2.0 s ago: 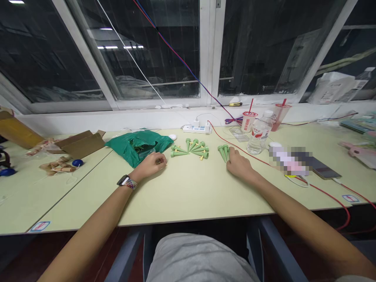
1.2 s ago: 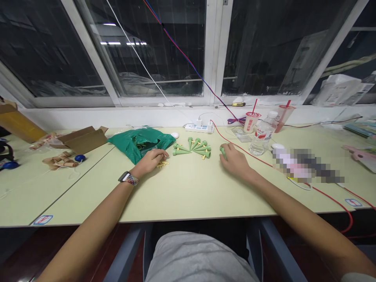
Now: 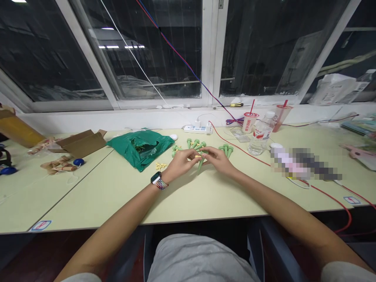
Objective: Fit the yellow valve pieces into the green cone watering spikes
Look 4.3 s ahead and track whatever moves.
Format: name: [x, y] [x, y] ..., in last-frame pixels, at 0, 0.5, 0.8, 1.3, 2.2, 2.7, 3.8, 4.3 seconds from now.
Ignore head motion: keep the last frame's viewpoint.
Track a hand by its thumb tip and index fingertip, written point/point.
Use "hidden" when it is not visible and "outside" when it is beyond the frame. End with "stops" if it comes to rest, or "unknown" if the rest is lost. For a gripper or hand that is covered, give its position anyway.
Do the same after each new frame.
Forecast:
green cone watering spike: [201, 161] [236, 156] [239, 158] [234, 155] stops
green cone watering spike: [202, 150] [202, 150] [202, 150] [202, 150] [200, 151] [198, 164] [237, 161] [238, 158]
small yellow valve piece: [199, 157] [164, 153] [165, 159] hidden hidden hidden hidden hidden
small yellow valve piece: hidden [206, 153] [206, 153] [206, 153] [205, 153] [195, 159] [164, 160] hidden
left hand: [204, 158]/[202, 160] [167, 153]/[165, 155] [166, 157]/[167, 160] [167, 161]/[166, 164] [164, 164]/[166, 166] [200, 162]/[200, 158] [168, 158]/[166, 161] [169, 163]/[168, 163]
right hand: [201, 155]/[198, 152] [236, 143]/[236, 148] [239, 146]/[240, 151] [236, 147]/[237, 149] [212, 152]/[206, 151] [201, 157]/[197, 154] [239, 148]/[242, 152] [240, 148]/[244, 154]

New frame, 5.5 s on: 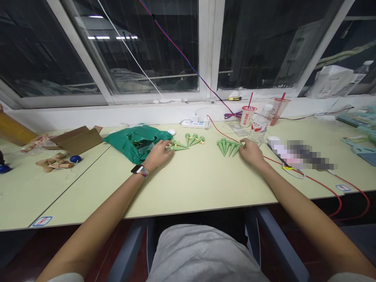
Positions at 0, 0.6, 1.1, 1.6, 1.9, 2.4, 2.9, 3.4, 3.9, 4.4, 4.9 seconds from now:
green cone watering spike: [178, 148] [193, 143] [203, 152] [206, 156] [237, 146] [239, 153] hidden hidden hidden [237, 152] [237, 152]
green cone watering spike: [198, 141] [198, 141] [198, 141] [198, 141] [198, 141] [198, 141] [198, 141] [196, 143] [197, 143] [196, 155] [195, 159]
small yellow valve piece: hidden hidden [199, 152] [201, 149] [171, 143] [162, 155] hidden hidden hidden hidden hidden
small yellow valve piece: [202, 143] [202, 143] [202, 143] [202, 143] [202, 143] [202, 143] [202, 143] [200, 141] [198, 140] [191, 149] [192, 152]
left hand: [174, 151]/[174, 145] [193, 142]/[191, 144] [203, 149]/[200, 152] [202, 151]/[203, 153] [171, 144]/[172, 145] [163, 153]/[164, 156] [164, 154]/[164, 158] [159, 152]/[160, 146] [180, 147]/[180, 142] [196, 153]/[194, 149] [195, 154]/[194, 152]
right hand: [242, 148]/[239, 143] [203, 147]/[202, 139] [199, 148]/[201, 145] [199, 149]/[196, 145] [232, 134]/[232, 135] [241, 145]/[244, 151] [238, 144]/[242, 144] [206, 141]/[200, 140] [201, 142]/[199, 140] [193, 151]/[192, 148] [196, 151]/[194, 148]

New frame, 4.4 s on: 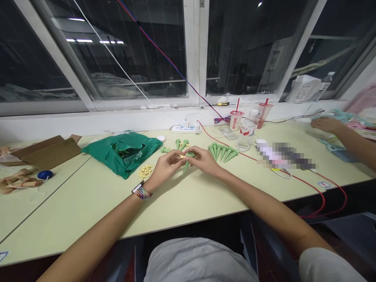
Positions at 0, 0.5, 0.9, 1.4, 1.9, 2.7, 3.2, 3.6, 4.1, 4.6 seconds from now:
green cone watering spike: [187, 163] [186, 169] [222, 160] [231, 162] stops
green cone watering spike: [166, 150] [166, 150] [166, 150] [166, 150] [166, 150] [164, 153] [177, 167] [181, 173] [221, 153] [239, 165]
small yellow valve piece: [182, 157] [183, 160] [153, 155] [151, 164] hidden hidden hidden hidden hidden hidden
small yellow valve piece: hidden hidden [162, 153] [162, 153] [162, 153] [171, 159] [178, 163] [181, 168] [151, 152] [151, 163]
left hand: [187, 160]/[186, 157] [186, 161]/[185, 160] [154, 155]/[153, 157] [153, 161]/[154, 164] [160, 165]/[157, 167] [148, 153]/[152, 158] [178, 163]/[178, 163] [182, 167]/[180, 170] [154, 153]/[152, 153] [153, 161]/[152, 163]
right hand: [184, 159]/[183, 155] [187, 159]/[185, 156] [224, 148]/[225, 152] [235, 154]/[241, 159] [236, 153]/[240, 151] [168, 154]/[167, 152] [181, 166]/[178, 155] [180, 165]/[180, 161] [219, 141]/[220, 142] [239, 157]/[242, 157]

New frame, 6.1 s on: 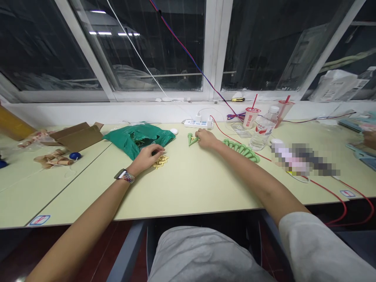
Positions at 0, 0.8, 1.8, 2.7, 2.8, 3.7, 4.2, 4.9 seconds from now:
green cone watering spike: [194, 140] [206, 156] [205, 157] [255, 164] [255, 166] [247, 167] [252, 166] [252, 166]
green cone watering spike: [190, 139] [190, 139] [190, 139] [190, 139] [190, 139] [190, 139] [190, 137] [204, 163]
small yellow valve piece: hidden hidden [200, 155] [166, 146] [167, 148] hidden hidden hidden
small yellow valve piece: hidden [193, 138] [193, 138] [193, 138] [193, 138] [193, 138] [195, 145] [199, 160]
left hand: [165, 151]/[165, 152] [197, 157]/[198, 151] [203, 155]/[198, 157] [167, 148]/[167, 146] [166, 149]/[167, 149] [165, 153]/[166, 155] [165, 152]/[166, 151] [204, 159]/[200, 160]
right hand: [201, 141]/[196, 138] [206, 159]/[201, 157] [199, 154]/[200, 149] [249, 155]/[253, 157] [254, 156]/[256, 159] [252, 158]/[251, 151] [187, 140]/[189, 136] [200, 159]/[200, 153]

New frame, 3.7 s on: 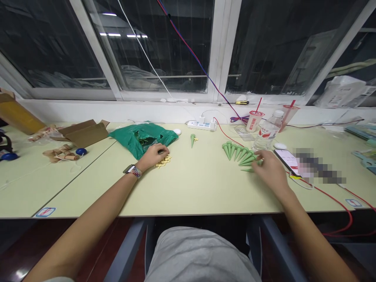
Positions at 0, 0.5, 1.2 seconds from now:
green cone watering spike: [193, 139] [193, 138] [206, 164]
small yellow valve piece: [196, 139] [198, 147] [202, 161]
left hand: [168, 153]/[169, 155] [168, 151]/[170, 151] [207, 160]/[203, 161]
right hand: [256, 161]/[254, 155] [190, 141]/[193, 137] [203, 160]/[203, 155]

